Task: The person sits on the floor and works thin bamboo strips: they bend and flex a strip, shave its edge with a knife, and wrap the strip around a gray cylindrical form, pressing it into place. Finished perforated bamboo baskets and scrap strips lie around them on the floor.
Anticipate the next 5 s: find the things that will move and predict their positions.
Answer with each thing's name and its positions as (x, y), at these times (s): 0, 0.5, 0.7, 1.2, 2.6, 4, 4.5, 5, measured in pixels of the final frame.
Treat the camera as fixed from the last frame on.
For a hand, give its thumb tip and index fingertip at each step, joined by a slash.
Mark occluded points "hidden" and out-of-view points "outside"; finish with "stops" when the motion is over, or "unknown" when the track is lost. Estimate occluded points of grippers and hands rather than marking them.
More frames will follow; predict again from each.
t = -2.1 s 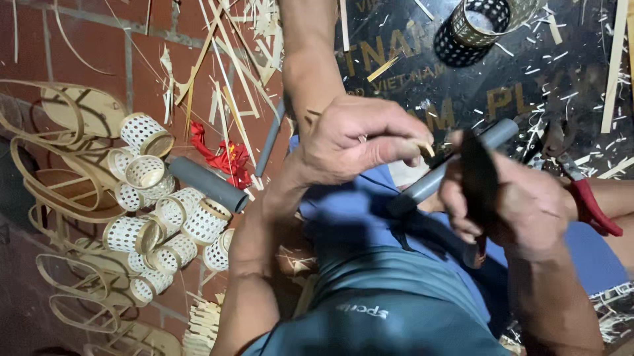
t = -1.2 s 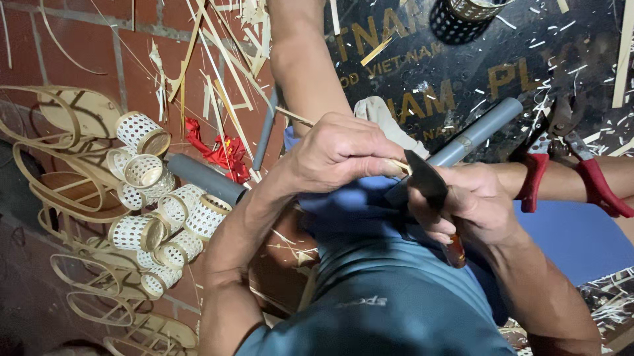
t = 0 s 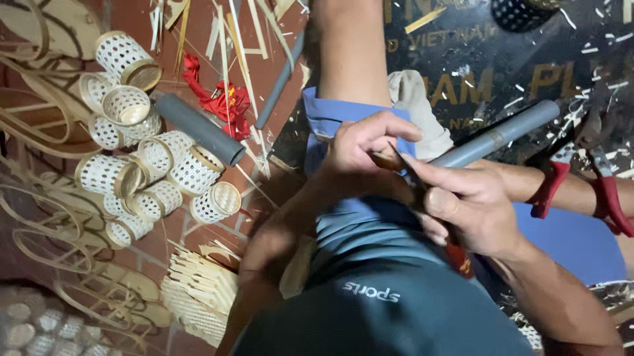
knife with red-brown handle: (431, 208) (379, 190) (433, 173) hidden (469, 205) (443, 214) (381, 194) (457, 119)
short bamboo piece: (381, 158) (357, 141) (345, 132) (254, 120) (379, 130) (389, 168) (319, 162) (262, 137)
left hand: (408, 179)/(412, 139) (346, 161)/(300, 111) (280, 154)/(264, 125) (203, 131)/(241, 122) (426, 158)/(439, 148) (414, 200)/(411, 148) (323, 176)/(272, 94) (227, 146)/(250, 126)
right hand: (432, 195)/(413, 164) (407, 175)/(388, 198) (465, 145)/(440, 170) unknown

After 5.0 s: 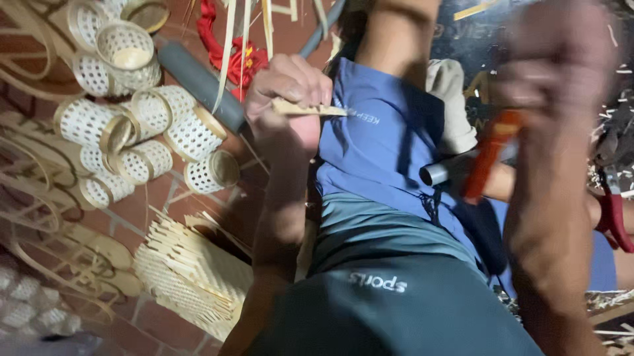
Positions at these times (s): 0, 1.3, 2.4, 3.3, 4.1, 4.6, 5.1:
knife with red-brown handle: (507, 119) outside stops
long gray pipe form: (461, 167) (504, 146) (556, 123) (480, 121) (436, 220) (494, 236) (574, 45)
short bamboo piece: (309, 109) (494, 164) (522, 161) (448, 162) hidden hidden hidden
long yellow bamboo strip: hidden outside outside (547, 236) (499, 190) (459, 161) (539, 114)
left hand: (271, 113)/(295, 95) (504, 168)/(507, 145) (555, 153)/(570, 109) (466, 98)/(491, 131) (423, 195)/(465, 233) (451, 248)/(512, 221) (556, 86)/outside
right hand: (520, 40)/(527, 8) outside/(625, 212) outside/(613, 164) (602, 296)/(585, 280) (534, 143)/(523, 135) (517, 97)/(481, 84) (631, 198)/outside

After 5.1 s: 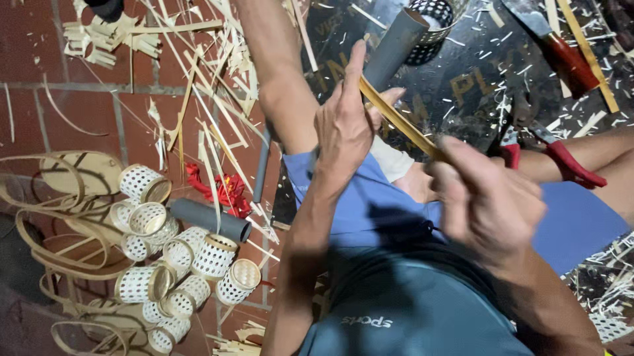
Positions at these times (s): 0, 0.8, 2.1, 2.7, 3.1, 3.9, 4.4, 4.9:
long gray pipe form: (374, 79) (442, 209) (448, 138) (322, 139) (238, 207) (360, 160) (436, 135) (433, 136)
short bamboo piece: hidden hidden hidden hidden hidden (356, 176) (429, 160) (422, 161)
long yellow bamboo strip: (401, 121) (432, 231) (433, 154) (336, 144) (294, 137) outside hidden hidden
long yellow bamboo strip: (589, 54) (589, 54) (589, 54) (589, 54) (589, 54) (589, 68) (616, 131) (520, 164)
left hand: (401, 98)/(364, 50) (441, 269)/(473, 236) (451, 180)/(445, 134) (351, 155)/(298, 108) (268, 191)/(258, 168) (374, 152)/(370, 133) (463, 151)/(451, 129) (450, 160)/(435, 135)
right hand: (447, 152)/(453, 135) (474, 186)/(430, 188) (448, 154)/(443, 115) (357, 166)/(357, 113) (299, 139)/(310, 124) (594, 98)/(604, 86) (590, 117)/(585, 118) (475, 148)/(472, 148)

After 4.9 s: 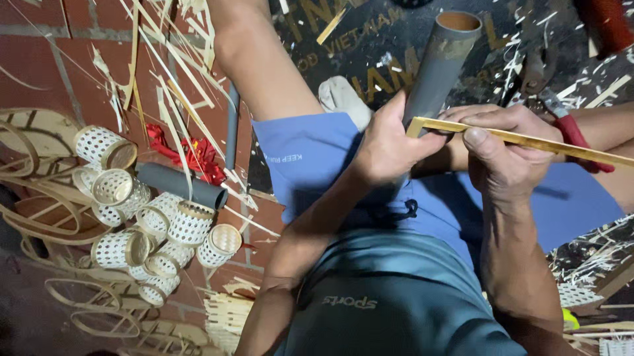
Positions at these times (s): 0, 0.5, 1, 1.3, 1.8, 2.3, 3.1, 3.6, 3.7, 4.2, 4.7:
long gray pipe form: (426, 104) (392, 124) (396, 201) (390, 248) (314, 63) (339, 45) (398, 177) (355, 87) (359, 89) (403, 117) (404, 144)
short bamboo piece: (411, 133) (377, 158) hidden hidden hidden hidden hidden hidden hidden hidden hidden
long yellow bamboo strip: (525, 141) (490, 165) (458, 193) (358, 177) (306, 151) (381, 116) (390, 210) (349, 97) (365, 98) (391, 131) (393, 157)
left hand: (443, 135)/(429, 103) (418, 162)/(422, 137) (402, 274)/(408, 241) (385, 305)/(413, 268) (322, 69)/(299, 7) (344, 55)/outside (389, 265)/(412, 253) (366, 94)/(369, 26) (362, 86)/(384, 22) (407, 166)/(405, 114) (411, 194)/(424, 165)
right hand: (472, 131)/(469, 128) (565, 192)/(541, 175) (515, 135)/(491, 129) (364, 168)/(340, 185) (423, 95)/(419, 105) (390, 154)/(407, 166) (421, 135)/(409, 149) (453, 87)/(443, 99) (407, 137)/(417, 137) (417, 134)/(428, 120) (394, 149)/(391, 117)

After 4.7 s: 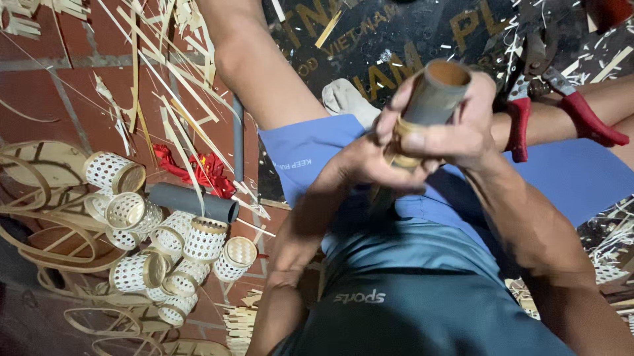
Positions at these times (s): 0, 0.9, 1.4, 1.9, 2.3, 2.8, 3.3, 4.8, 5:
long gray pipe form: (418, 129) (313, 112) (355, 129) (357, 123) (398, 91) (395, 97) (375, 97) (338, 74) (344, 51)
short bamboo piece: hidden (322, 148) (352, 137) (356, 136) (396, 127) (392, 143) (376, 154) hidden hidden
long pale bamboo strip: hidden outside outside outside (526, 48) (497, 83) (493, 102) (246, 126) (362, 118)
left hand: (429, 179)/(438, 149) (345, 124)/(336, 94) (371, 112)/(367, 95) (376, 107)/(370, 91) (434, 102)/(414, 77) (435, 122)/(414, 95) (400, 91)/(402, 99) (367, 109)/(344, 63) (369, 56)/outside
right hand: (410, 133)/(403, 102) outside outside outside (575, 41)/(569, 32) (532, 71)/(526, 77) (502, 93)/(497, 93) outside (451, 75)/(455, 57)

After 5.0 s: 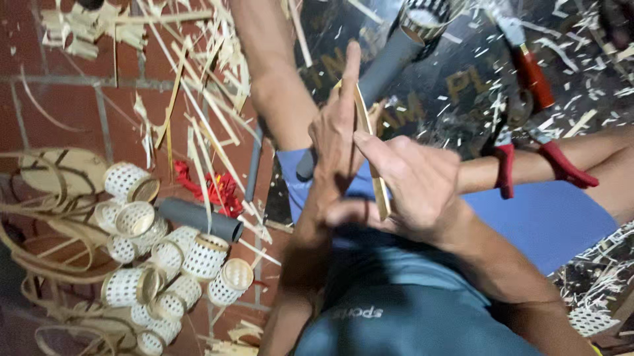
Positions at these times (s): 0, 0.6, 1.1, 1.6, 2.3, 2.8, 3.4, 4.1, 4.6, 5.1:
long gray pipe form: (362, 99) (424, 184) (365, 124) (410, 140) (355, 142) (313, 194) (237, 122) hidden hidden (274, 141)
long pale bamboo strip: (371, 153) (417, 211) (365, 128) (401, 153) (367, 151) (499, 161) hidden hidden hidden outside
left hand: (381, 105)/(346, 45) (414, 254)/(451, 227) (371, 138)/(365, 79) (416, 186)/(416, 143) (378, 165)/(374, 154) (319, 213)/(318, 192) (244, 97)/(222, 92) (213, 70)/(199, 64) (312, 97)/(308, 81) (409, 129)/(416, 114)
right hand: (448, 120)/(450, 107) (421, 153)/(405, 164) (448, 118)/(437, 126) (425, 150)/(434, 145) (386, 151)/(385, 119) (401, 225)/(410, 222) outside outside unknown

